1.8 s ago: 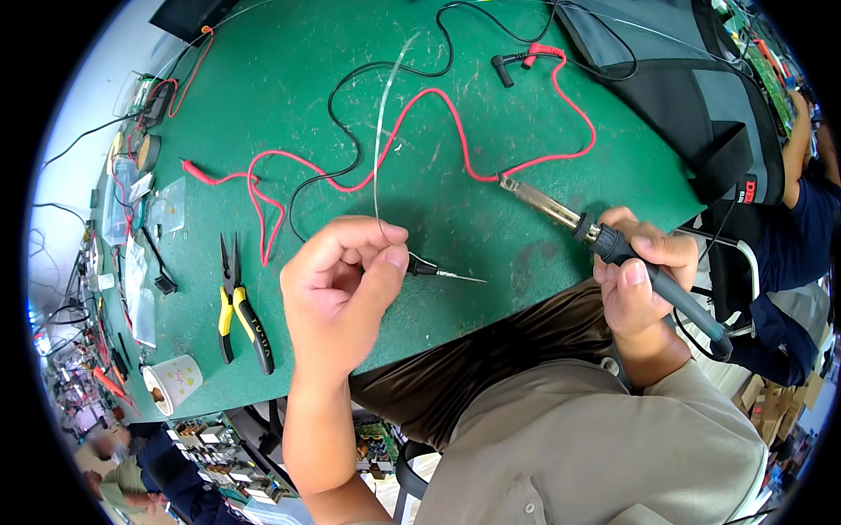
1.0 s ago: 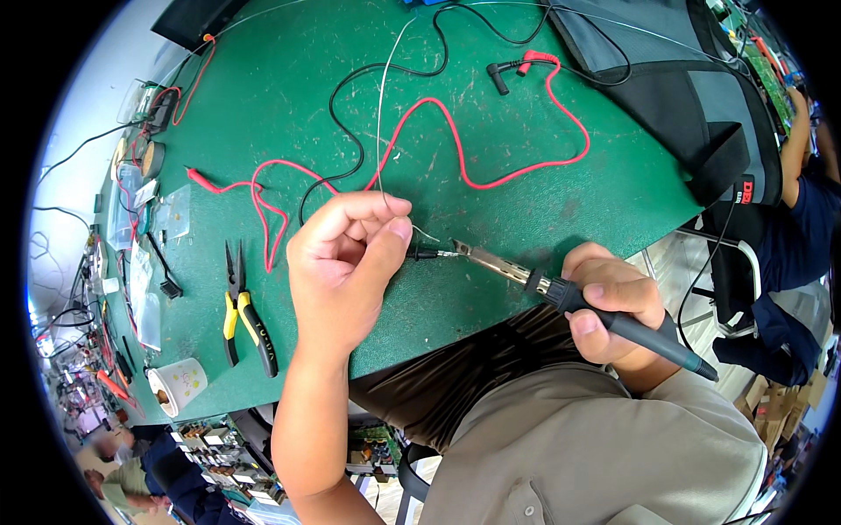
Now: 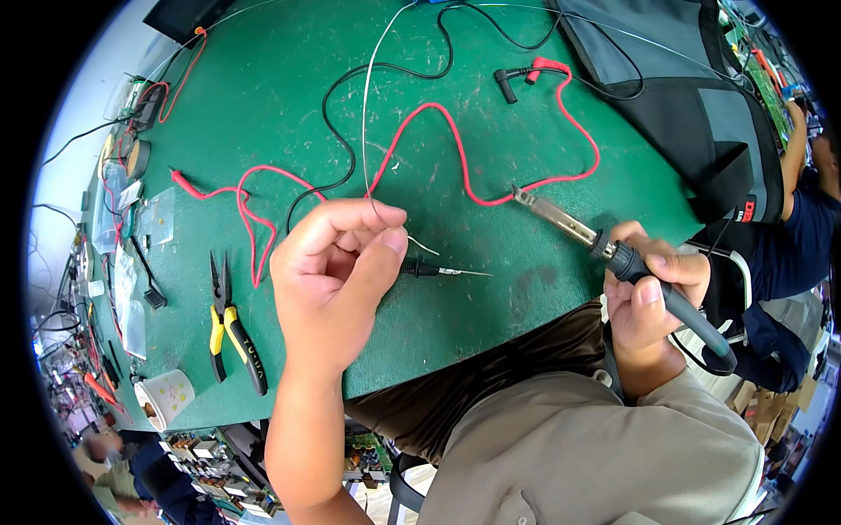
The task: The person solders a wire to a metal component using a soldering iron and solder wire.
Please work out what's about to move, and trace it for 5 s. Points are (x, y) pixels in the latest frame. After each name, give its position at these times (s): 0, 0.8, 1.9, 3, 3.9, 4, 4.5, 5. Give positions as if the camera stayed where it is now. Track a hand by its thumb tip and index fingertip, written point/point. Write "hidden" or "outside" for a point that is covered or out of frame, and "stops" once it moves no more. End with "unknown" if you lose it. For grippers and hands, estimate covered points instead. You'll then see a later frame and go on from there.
soldering iron with dark handle: (626, 261) (624, 267) (609, 274) (566, 310) (611, 272) (629, 247) (623, 236) (634, 230)
long silver solder wire: (382, 37) (370, 41) (452, 76) (486, 76) (363, 34) (355, 17) (387, 22) (382, 20)
black multimeter probe with lead: (419, 268) (419, 268) (419, 268) (419, 268) (419, 268) (419, 268) (419, 268) (397, 281)
left hand: (392, 234)/(392, 213) (389, 236)/(389, 212) (402, 260)/(410, 241) (409, 261)/(422, 242) (333, 232)/(334, 201) (282, 213)/(279, 177) (168, 157)/(176, 135) (354, 289)/(366, 262)
right hand: (646, 286)/(664, 263) (640, 297)/(662, 263) (622, 295)/(642, 274) (578, 327)/(601, 309) (633, 281)/(644, 268) (649, 254)/(657, 244) (640, 242)/(649, 236) (657, 236)/(659, 227)

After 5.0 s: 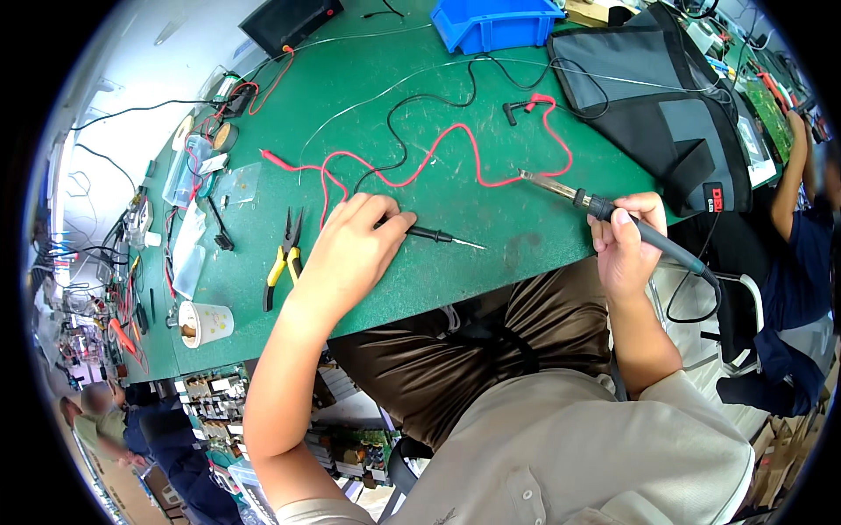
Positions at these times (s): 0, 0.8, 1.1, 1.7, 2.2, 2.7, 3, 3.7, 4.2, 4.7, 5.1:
soldering iron with dark handle: (601, 207) (545, 83) (556, 103) (548, 119) (559, 112) stops
black multimeter probe with lead: (427, 232) (402, 154) (399, 159) (413, 168) (411, 170) (396, 165) (399, 167) (395, 173) stops
left hand: (396, 241)/(408, 220) (401, 190)/(410, 185) (395, 192)/(408, 190) (398, 198)/(419, 202) (404, 205)/(419, 201) (408, 199)/(413, 193) (411, 201)/(415, 195) (413, 201)/(404, 199) stops
right hand: (619, 210)/(622, 205) (573, 81)/(575, 77) (583, 104)/(582, 91) (577, 123)/(579, 102) (590, 116)/(590, 97) stops

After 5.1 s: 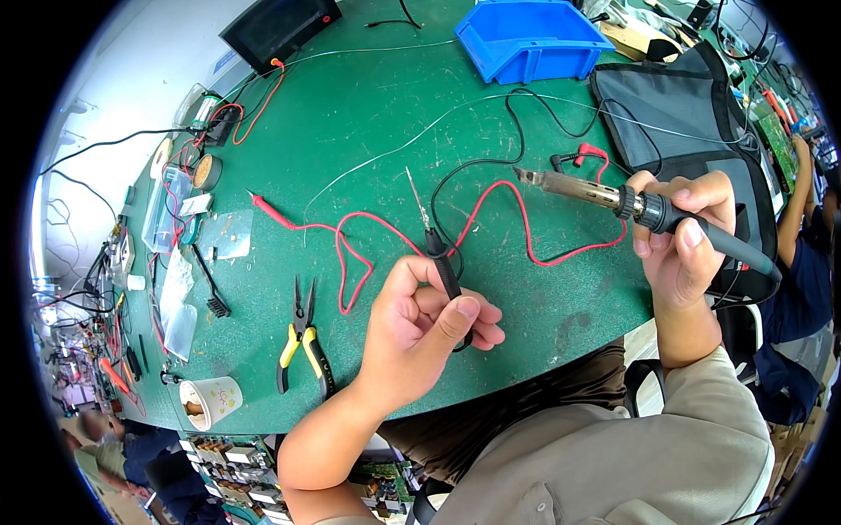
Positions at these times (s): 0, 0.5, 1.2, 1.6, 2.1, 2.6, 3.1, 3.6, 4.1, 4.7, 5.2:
soldering iron with dark handle: (657, 213) (655, 213) (631, 228) (628, 230) (628, 234) (631, 234) (640, 228) (628, 233) (639, 227) stops
black multimeter probe with lead: (440, 259) (445, 250) (467, 254) (469, 255) (468, 255) (469, 255) (466, 252) (467, 253) (467, 255) (460, 250) (460, 256)
left hand: (467, 297)/(450, 287) (462, 292)/(456, 285) (460, 302)/(467, 284) (462, 302)/(468, 286) (462, 303)/(464, 287) (462, 303)/(464, 287) (452, 296)/(467, 282) (456, 300)/(468, 283) (452, 297)/(468, 283) (435, 280)/(454, 270) (447, 286)/(450, 282)
right hand: (694, 231)/(686, 195) (692, 231)/(686, 196) (664, 250)/(672, 217) (660, 251)/(669, 219) (655, 253)/(666, 222) (659, 254)/(670, 222) (666, 252)/(676, 216) (651, 254)/(666, 223) (660, 247)/(676, 217) (659, 257)/(676, 222) (657, 254)/(676, 223)

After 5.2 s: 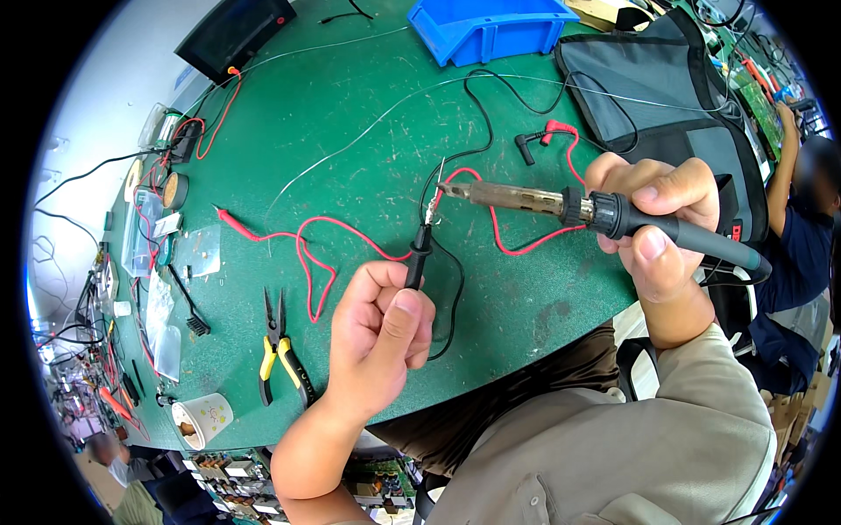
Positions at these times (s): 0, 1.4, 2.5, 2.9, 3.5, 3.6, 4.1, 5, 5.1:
soldering iron with dark handle: (608, 214) (602, 219) (597, 228) (590, 233) (594, 229) stops
left hand: (406, 288)/(412, 282) (408, 290)/(407, 286) (414, 293)/(418, 278) (422, 299)/(416, 286) stops
right hand: (635, 239)/(655, 203) (624, 245)/(644, 208) (618, 256)/(640, 215) (613, 258)/(631, 220) (617, 256)/(636, 216) stops

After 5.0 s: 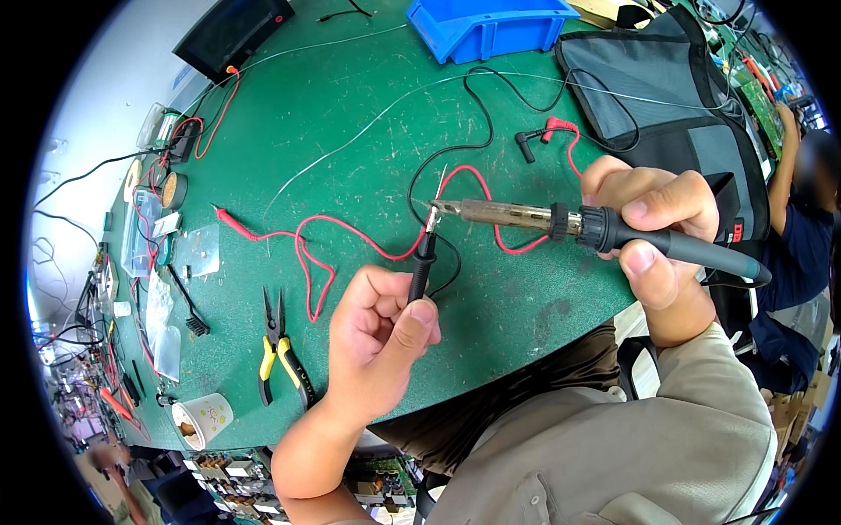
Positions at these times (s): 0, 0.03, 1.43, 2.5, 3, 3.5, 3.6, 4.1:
soldering iron with dark handle: (599, 228) (599, 228) (595, 241) (590, 245) (594, 242) (590, 246) (591, 246) (627, 232)
right hand: (623, 255)/(640, 214) (623, 254)/(641, 213) (615, 263)/(634, 228) (610, 263)/(628, 232) (611, 262)/(629, 230) (609, 263)/(627, 233) (610, 266)/(628, 235) (649, 257)/(668, 220)

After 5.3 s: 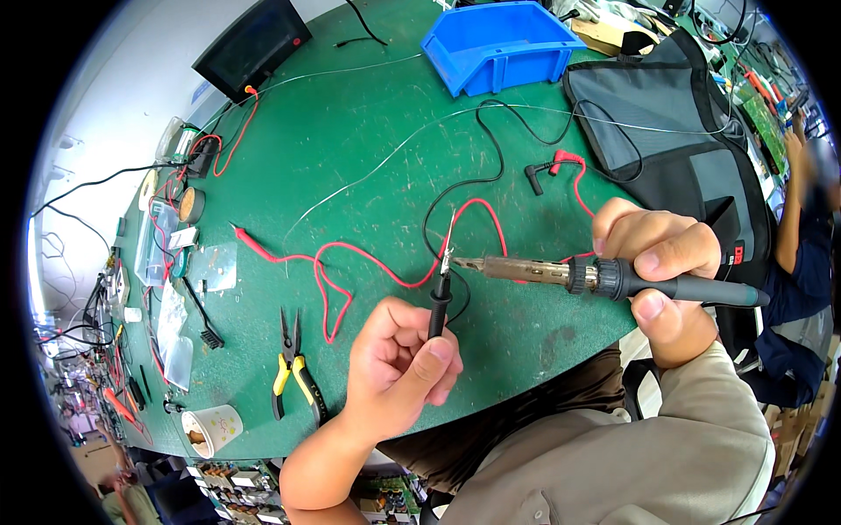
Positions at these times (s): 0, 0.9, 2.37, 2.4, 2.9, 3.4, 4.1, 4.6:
soldering iron with dark handle: (612, 278) (597, 285) (635, 275) (635, 274) (630, 275) (624, 275) (617, 282) (599, 289)
left hand: (442, 344)/(431, 325) (446, 345)/(430, 326) (426, 334)/(440, 319) (425, 333)/(440, 318) (415, 319)/(447, 312) (422, 329)/(427, 318) (423, 328)/(432, 319) (422, 325)/(425, 317)
right hand: (634, 300)/(652, 266) (616, 306)/(633, 275) (656, 299)/(672, 259) (656, 299)/(672, 259) (650, 301)/(666, 261) (645, 299)/(662, 261) (634, 307)/(652, 268) (616, 312)/(630, 277)

